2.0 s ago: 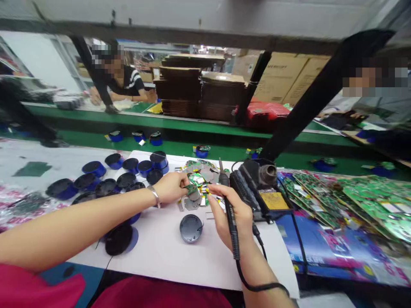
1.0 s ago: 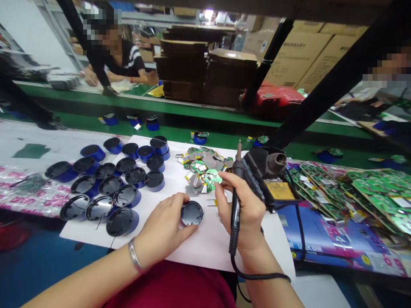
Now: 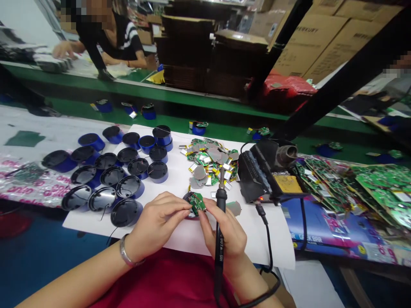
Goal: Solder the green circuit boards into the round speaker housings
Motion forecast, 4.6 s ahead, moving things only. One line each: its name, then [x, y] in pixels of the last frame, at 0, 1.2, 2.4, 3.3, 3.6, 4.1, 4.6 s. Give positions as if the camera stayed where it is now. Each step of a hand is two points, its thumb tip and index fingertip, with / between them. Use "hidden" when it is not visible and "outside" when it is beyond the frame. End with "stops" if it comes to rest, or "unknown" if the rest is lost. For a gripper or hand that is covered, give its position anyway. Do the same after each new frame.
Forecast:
black soldering iron: [220, 227] [233, 221] [243, 226] [245, 261] [241, 259] [229, 260] [246, 248]
left hand: [187, 210]/[194, 210] [196, 205]/[199, 209] [195, 202]/[195, 209] [194, 208]/[195, 214] stops
right hand: [204, 214]/[205, 204] [207, 203]/[210, 192] [218, 207]/[221, 193] [231, 251]/[238, 253] [226, 245]/[233, 250] [218, 244]/[220, 251] [232, 241]/[230, 234]

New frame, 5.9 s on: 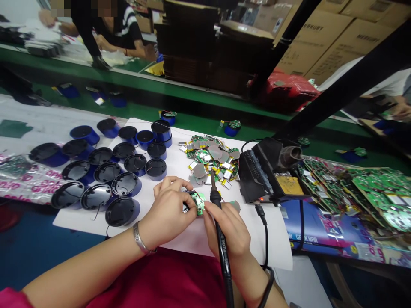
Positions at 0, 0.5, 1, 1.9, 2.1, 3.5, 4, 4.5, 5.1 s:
black soldering iron: [220, 231] [263, 222] [260, 225] [253, 226] [249, 231] [228, 230] [231, 219] [230, 216] [248, 224]
round blue speaker housing: [191, 204] [192, 204] [191, 203] [191, 202] [191, 202] [198, 207] [200, 101] [174, 108] [168, 105]
round green circuit board: [198, 203] [200, 204] [198, 202] [199, 202] [200, 202] [205, 206] [202, 121] [187, 111] [180, 109]
left hand: [192, 206]/[194, 215] [192, 208]/[194, 215] [191, 208]/[195, 214] [192, 208]/[195, 214] [192, 208]/[195, 214] [194, 215]/[193, 212] [194, 115]/[191, 112] [187, 99]/[182, 97] [153, 176]/[162, 162]
right hand: [207, 215]/[205, 203] [240, 208]/[244, 208] [235, 214]/[243, 217] [229, 216]/[235, 219] [226, 222]/[231, 225] [215, 213]/[214, 204] [221, 211]/[223, 200] [220, 209]/[222, 199] [233, 210]/[236, 203]

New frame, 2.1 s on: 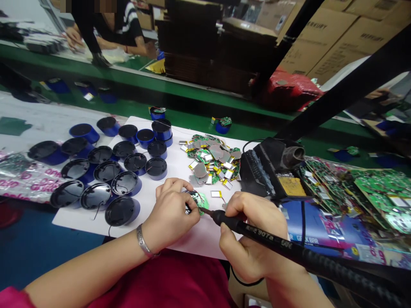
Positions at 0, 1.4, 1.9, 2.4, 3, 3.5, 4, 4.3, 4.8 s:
black soldering iron: [252, 233] [229, 231] [232, 220] [231, 217] [249, 225] [286, 245] [276, 234] [245, 221] [255, 227]
round blue speaker housing: [193, 204] [200, 209] [202, 100] [175, 106] [170, 103] stops
round green circuit board: [201, 203] [207, 207] [204, 120] [189, 110] [182, 107] stops
round blue speaker housing: [156, 169] [156, 169] [156, 169] [156, 169] [157, 167] [200, 206] stops
round green circuit board: hidden hidden hidden hidden hidden [206, 168] [196, 162] [199, 180] [221, 188]
left hand: [193, 208]/[196, 214] [195, 215]/[194, 213] [195, 113]/[192, 111] [188, 98]/[183, 95] [154, 175]/[163, 162] [214, 176]/[199, 170] [191, 164]/[197, 152] [203, 188]/[202, 170] [191, 202]/[194, 180]
right hand: [227, 223]/[233, 227] [216, 214]/[216, 204] [222, 211]/[224, 201] [221, 209]/[224, 199] [234, 211]/[237, 204] [268, 223]/[268, 213] [252, 209]/[252, 194] [219, 203]/[224, 190] [229, 201]/[237, 192]

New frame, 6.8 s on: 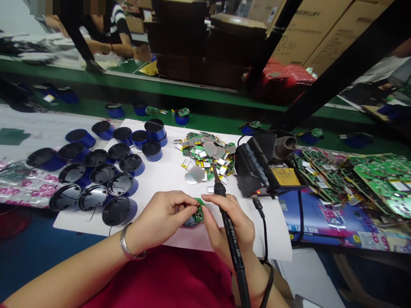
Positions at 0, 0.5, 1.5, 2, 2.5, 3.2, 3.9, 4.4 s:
black soldering iron: [228, 224] [226, 219] [228, 218] [230, 218] [230, 224] [228, 235] [255, 276] [252, 273]
left hand: [194, 207]/[201, 210] [195, 207]/[201, 210] [195, 203]/[199, 208] [197, 203]/[200, 207] [195, 201]/[196, 208] [194, 218]/[196, 224] [194, 218]/[195, 227] [194, 220]/[195, 229]
right hand: [206, 210]/[206, 199] [205, 205]/[206, 195] [205, 204]/[207, 193] [206, 203]/[209, 193] [209, 210]/[210, 198] [212, 218]/[213, 202] [238, 263]/[243, 260] [233, 260]/[239, 259]

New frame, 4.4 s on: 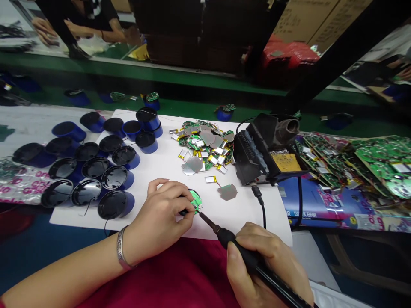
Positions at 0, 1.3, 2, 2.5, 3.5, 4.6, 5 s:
black soldering iron: [250, 259] [246, 237] [218, 235] [217, 234] [257, 223] [238, 229] [233, 228]
right hand: [232, 247]/[238, 247] [226, 220]/[224, 206] [204, 217]/[200, 208] [203, 215]/[200, 205] [231, 213]/[239, 216] [214, 216]/[221, 224] [213, 217]/[218, 225]

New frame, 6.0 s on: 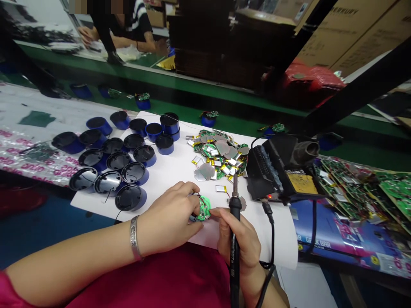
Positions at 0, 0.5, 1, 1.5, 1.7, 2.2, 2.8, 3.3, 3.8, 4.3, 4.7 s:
black soldering iron: [234, 238] [236, 225] [238, 222] [235, 216] [234, 214] [236, 219] [247, 228] [258, 232] [251, 221] [244, 211] [239, 211]
round blue speaker housing: [196, 210] [207, 186] [207, 183] [189, 69] [179, 93] [170, 99] stops
round green circuit board: [203, 208] [218, 189] [215, 185] [201, 152] [194, 135] [176, 93] stops
round blue speaker housing: [130, 198] [130, 198] [130, 198] [130, 198] [130, 198] [130, 198] [161, 196] [197, 195] stops
round green circuit board: [206, 171] [206, 171] [206, 171] [206, 171] [206, 171] [206, 171] [206, 171] [212, 175] [213, 166] [211, 164] [207, 173]
left hand: [199, 218]/[198, 218] [197, 190]/[202, 189] [196, 186]/[207, 179] [188, 87]/[190, 71] [186, 100]/[184, 93] [160, 111]/[159, 106] [147, 203]/[166, 197] [207, 172]/[207, 169] [214, 166]/[207, 164] [210, 166]/[212, 162] [211, 165]/[205, 172]
right hand: [223, 221]/[218, 213] [225, 215]/[225, 205] [226, 214]/[226, 202] [226, 211]/[224, 202] [225, 210]/[222, 203] [224, 211]/[222, 204] [230, 218]/[232, 207] [238, 216]/[242, 208] [233, 200]/[236, 191] [225, 190]/[233, 178] [220, 189]/[226, 177]

